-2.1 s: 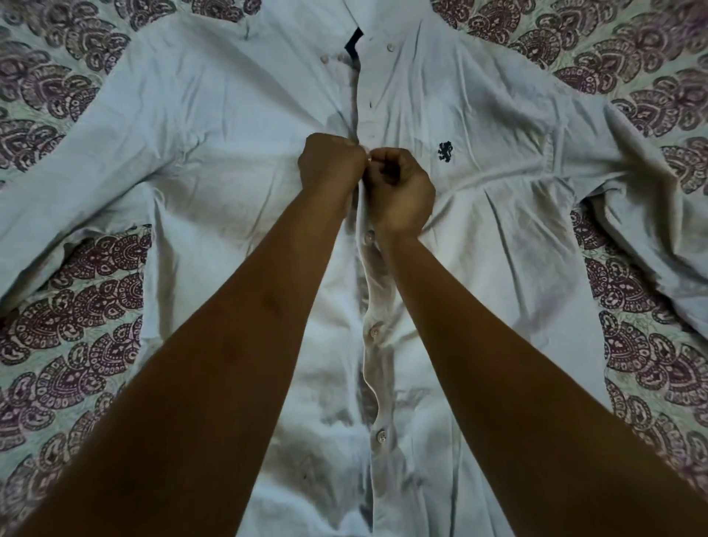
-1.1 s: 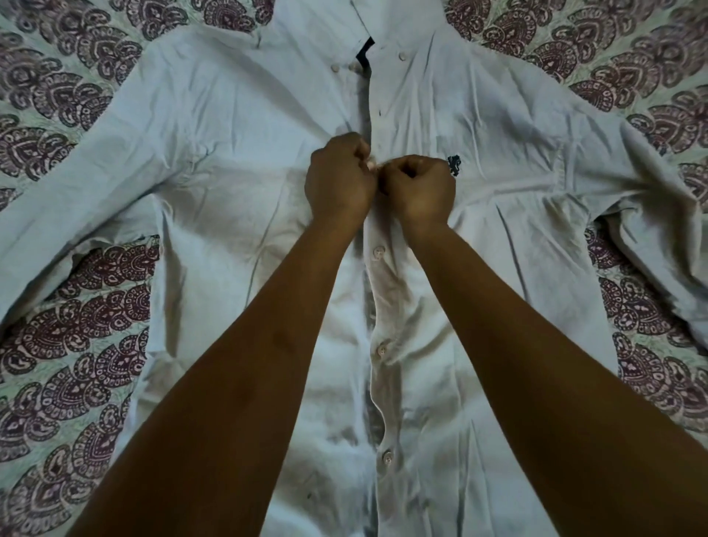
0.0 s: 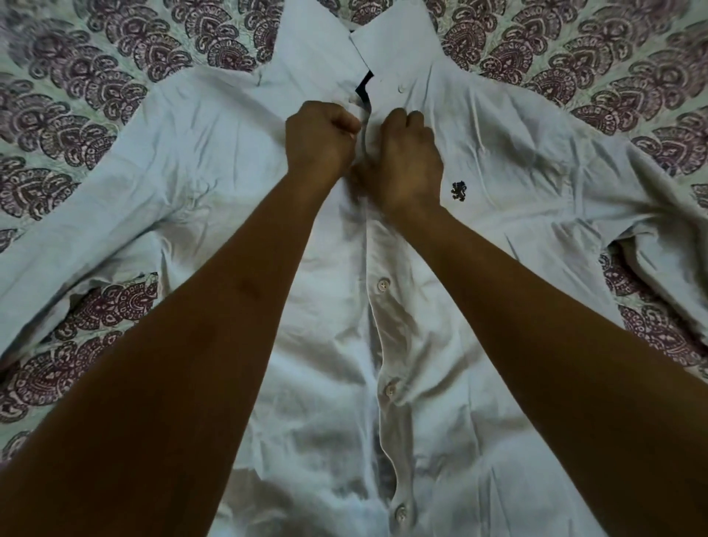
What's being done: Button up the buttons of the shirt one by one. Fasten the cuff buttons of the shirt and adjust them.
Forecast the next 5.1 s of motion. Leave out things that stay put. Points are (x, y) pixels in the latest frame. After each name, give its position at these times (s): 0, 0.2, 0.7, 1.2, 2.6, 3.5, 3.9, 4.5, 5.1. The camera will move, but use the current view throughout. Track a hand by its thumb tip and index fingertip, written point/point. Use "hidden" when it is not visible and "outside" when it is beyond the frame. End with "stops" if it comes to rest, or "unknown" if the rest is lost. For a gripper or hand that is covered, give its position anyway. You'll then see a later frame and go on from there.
white button-up shirt: (378, 332) (380, 333) (380, 333) (378, 333) (378, 333) (379, 333) (380, 334) (379, 328) (360, 368)
left hand: (347, 143)/(363, 135) (362, 137)/(362, 138) (387, 144)/(373, 139) (372, 141)/(375, 133) (384, 128)/(372, 140) (357, 140)/(354, 137) (353, 130)/(356, 132) (327, 158)/(341, 142) outside/(494, 504)
right hand: (367, 156)/(391, 126) (383, 143)/(388, 156) (393, 155)/(399, 154) (387, 150)/(382, 146) (379, 147)/(377, 147) (373, 142)/(364, 144) (376, 145)/(380, 149) (386, 155)/(380, 145) outside/(642, 534)

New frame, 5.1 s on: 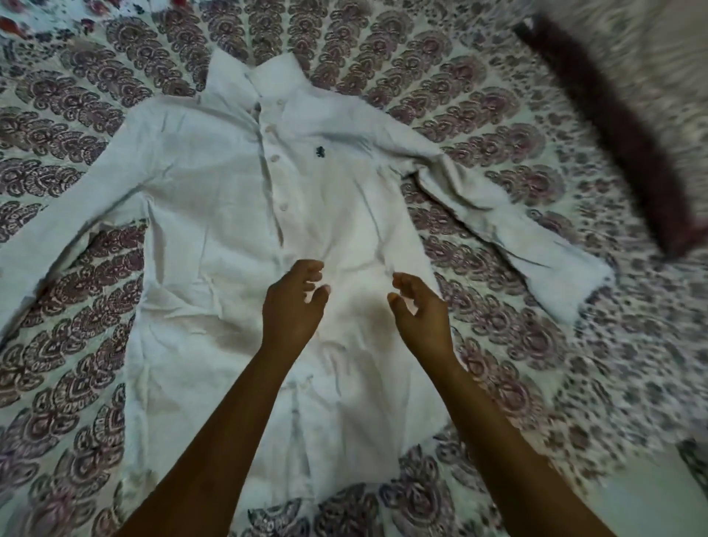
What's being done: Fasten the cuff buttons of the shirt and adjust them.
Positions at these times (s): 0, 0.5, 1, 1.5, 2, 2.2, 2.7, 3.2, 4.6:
white button-up shirt: (277, 260) (277, 260) (291, 275) (291, 276) (272, 272) stops
left hand: (326, 286)/(323, 267) (486, 310)/(488, 296) (554, 299)/(542, 299) (530, 264)/(546, 273) (508, 331)/(463, 307) (515, 332)/(468, 316) (514, 366)/(505, 340) (511, 342)/(505, 343) (515, 337)/(524, 329)
right hand: (390, 295)/(392, 277) (549, 320)/(545, 305) (585, 269)/(611, 248) (584, 322)/(579, 301) (560, 314)/(575, 304) (573, 306)/(552, 328) (531, 330)/(543, 337) (532, 333)/(532, 333) (520, 334)/(516, 332)

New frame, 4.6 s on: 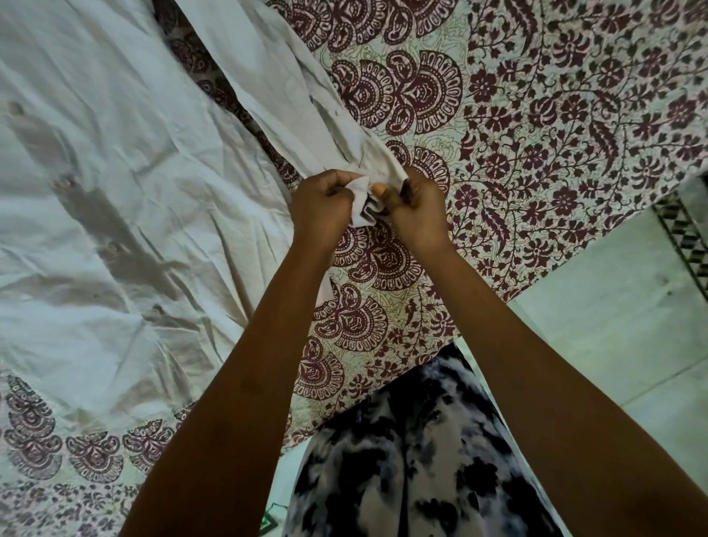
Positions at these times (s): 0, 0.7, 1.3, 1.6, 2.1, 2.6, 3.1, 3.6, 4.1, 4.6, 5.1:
white button-up shirt: (88, 199) (94, 205) (93, 206) (94, 208) (92, 207) (96, 209) (96, 209) (98, 211) (87, 204) (91, 209) (68, 209)
left hand: (351, 197)/(369, 180) (360, 195)/(360, 188) (353, 189)/(357, 188) (351, 182)/(360, 183) (366, 182)/(361, 183) (358, 176)/(366, 176) (365, 178)/(374, 183) (329, 165)/(334, 163) (379, 134)/(393, 94) (355, 148)/(363, 85) (302, 225)/(281, 167)
right hand: (372, 186)/(377, 181) (370, 189)/(370, 180) (371, 196)/(376, 178) (376, 191)/(387, 171) (373, 176)/(392, 168) (379, 178)/(396, 166) (381, 189)/(411, 146) (379, 183)/(386, 167) (402, 152)/(402, 149) (454, 126)/(457, 132) (427, 203)/(461, 139)

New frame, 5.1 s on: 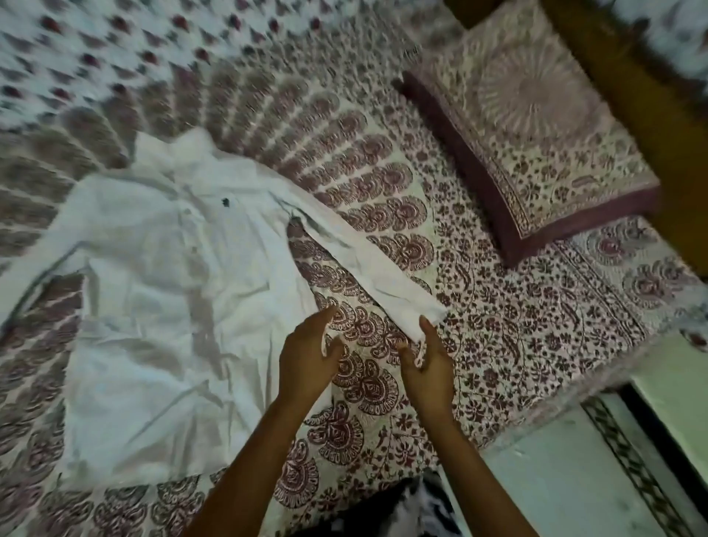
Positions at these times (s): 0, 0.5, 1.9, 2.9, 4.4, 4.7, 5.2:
white button-up shirt: (194, 304) (194, 304) (194, 304) (223, 293) (242, 277) stops
left hand: (341, 337)/(337, 311) (271, 458)/(247, 386) outside outside (11, 435)/(7, 434) (7, 432)/(9, 430) (8, 429)/(11, 427)
right hand: (399, 341)/(418, 319) (370, 455)/(377, 384) outside outside (14, 429)/(23, 434) (20, 433)/(18, 434) (16, 424)/(7, 432)

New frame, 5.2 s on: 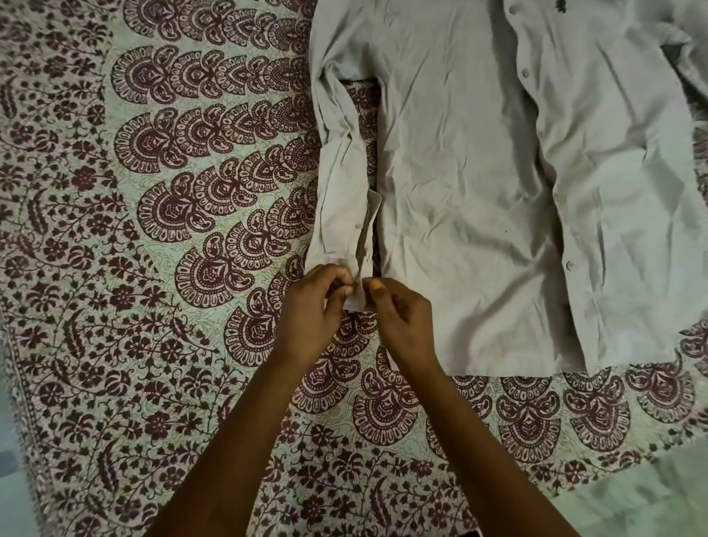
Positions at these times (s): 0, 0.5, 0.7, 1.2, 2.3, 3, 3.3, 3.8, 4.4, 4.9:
white button-up shirt: (531, 138) (531, 142) (531, 143) (530, 145) (525, 154) (522, 135) (522, 137) (518, 132) (532, 146) (483, 167)
left hand: (345, 286)/(349, 284) (352, 282)/(359, 264) (355, 280)/(358, 273) (345, 274)/(350, 271) (326, 268)/(324, 254) (305, 313)/(314, 285) (216, 278)/(199, 260) (193, 278)/(178, 274) (209, 307)/(183, 289) (555, 143)/(500, 108)
right hand: (373, 280)/(359, 289) (363, 282)/(366, 281) (359, 287)/(361, 290) (356, 285)/(357, 290) (336, 272)/(335, 280) (293, 252)/(286, 260) (261, 276)/(258, 268) (238, 277)/(255, 283) (314, 272)/(319, 250) (674, 100)/(661, 51)

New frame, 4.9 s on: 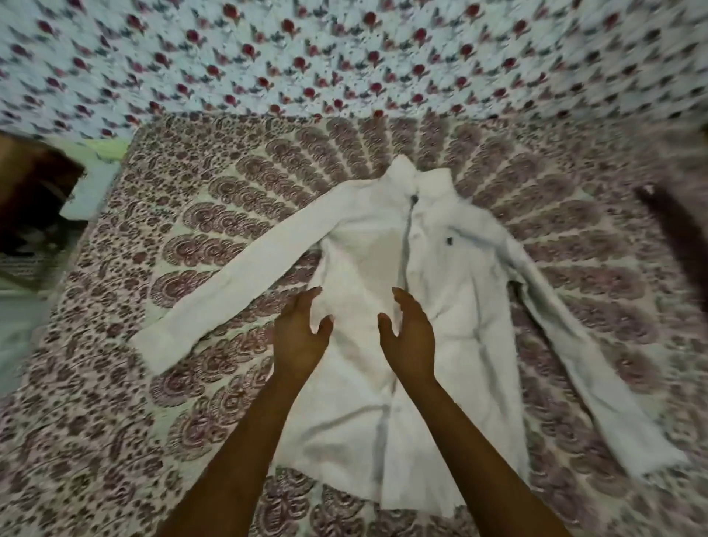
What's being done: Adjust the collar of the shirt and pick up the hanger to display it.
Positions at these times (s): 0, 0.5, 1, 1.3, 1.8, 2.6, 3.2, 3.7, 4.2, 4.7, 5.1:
white button-up shirt: (400, 321) (400, 321) (400, 321) (396, 323) (397, 322) (400, 341) (398, 353) stops
black hanger with gold hook: hidden hidden hidden hidden (422, 171) (423, 209) (423, 206) stops
left hand: (331, 316)/(317, 291) (406, 235)/(397, 220) (394, 199)/(389, 183) (384, 193)/(378, 177) (385, 192)/(373, 184) (409, 194)/(387, 198) (374, 197)/(379, 201) (403, 175)/(400, 187) (409, 179)/(422, 172) (417, 178)/(420, 178) (410, 179)/(410, 183)
right hand: (381, 313)/(394, 289) (452, 249)/(461, 232) (444, 205)/(454, 192) (446, 207)/(459, 200) (450, 207)/(462, 204) (445, 238)/(452, 222) (452, 234)/(458, 215) (450, 233)/(462, 211) (447, 230)/(455, 202) (453, 216)/(454, 202) (452, 211)/(453, 199)

